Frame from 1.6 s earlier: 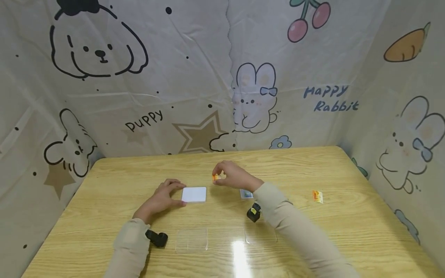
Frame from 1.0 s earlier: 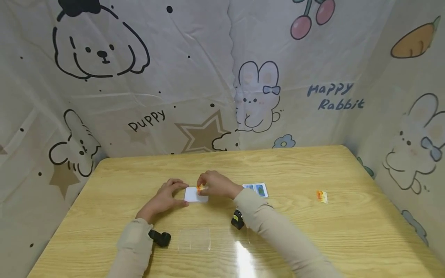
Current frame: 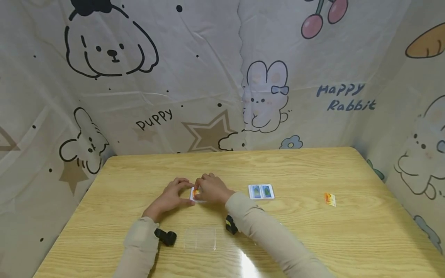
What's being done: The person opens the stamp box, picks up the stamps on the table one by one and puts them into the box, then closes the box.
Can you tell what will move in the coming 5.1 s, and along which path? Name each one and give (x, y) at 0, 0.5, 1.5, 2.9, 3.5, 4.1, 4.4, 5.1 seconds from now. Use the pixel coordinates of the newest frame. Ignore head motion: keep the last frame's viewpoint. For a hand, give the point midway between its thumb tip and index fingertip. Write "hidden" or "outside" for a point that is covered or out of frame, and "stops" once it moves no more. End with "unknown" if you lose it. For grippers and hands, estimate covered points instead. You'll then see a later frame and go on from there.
orange and yellow stamp: (330, 199) (330, 199) (330, 199) (331, 197) (332, 198) (332, 198) (332, 199) (322, 188)
right hand: (195, 192) (195, 190) (245, 181) (326, 189) (327, 195) (324, 197) (324, 198) (316, 187)

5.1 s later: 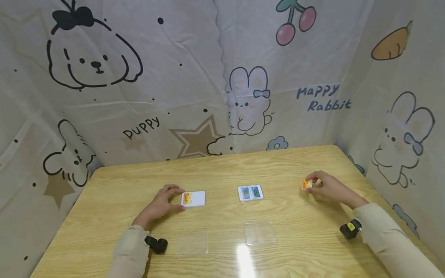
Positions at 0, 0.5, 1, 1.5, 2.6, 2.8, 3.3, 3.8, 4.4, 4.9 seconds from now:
orange and yellow stamp: (307, 185) (269, 179) (222, 188) (202, 194) (196, 198) stops
right hand: (302, 184) (266, 179) (221, 187) (201, 194) (197, 196) (198, 196) (198, 196) (193, 216) (195, 235) (193, 243)

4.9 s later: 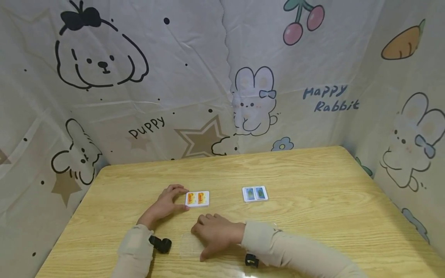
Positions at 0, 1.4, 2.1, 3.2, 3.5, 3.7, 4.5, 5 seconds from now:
clear plastic lid: (195, 245) (197, 197) stops
left hand: (190, 197) (190, 196) (190, 197) (190, 197) (190, 197) (190, 196) (196, 185) (226, 181)
right hand: (197, 244) (202, 193) (198, 194) (197, 198) (197, 198) (197, 197) (212, 206) (246, 226)

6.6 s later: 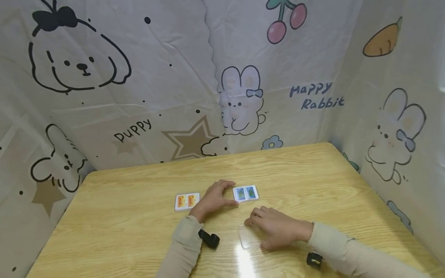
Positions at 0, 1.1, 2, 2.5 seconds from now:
clear plastic lid: (254, 236) (245, 192) stops
right hand: (252, 230) (244, 192) stops

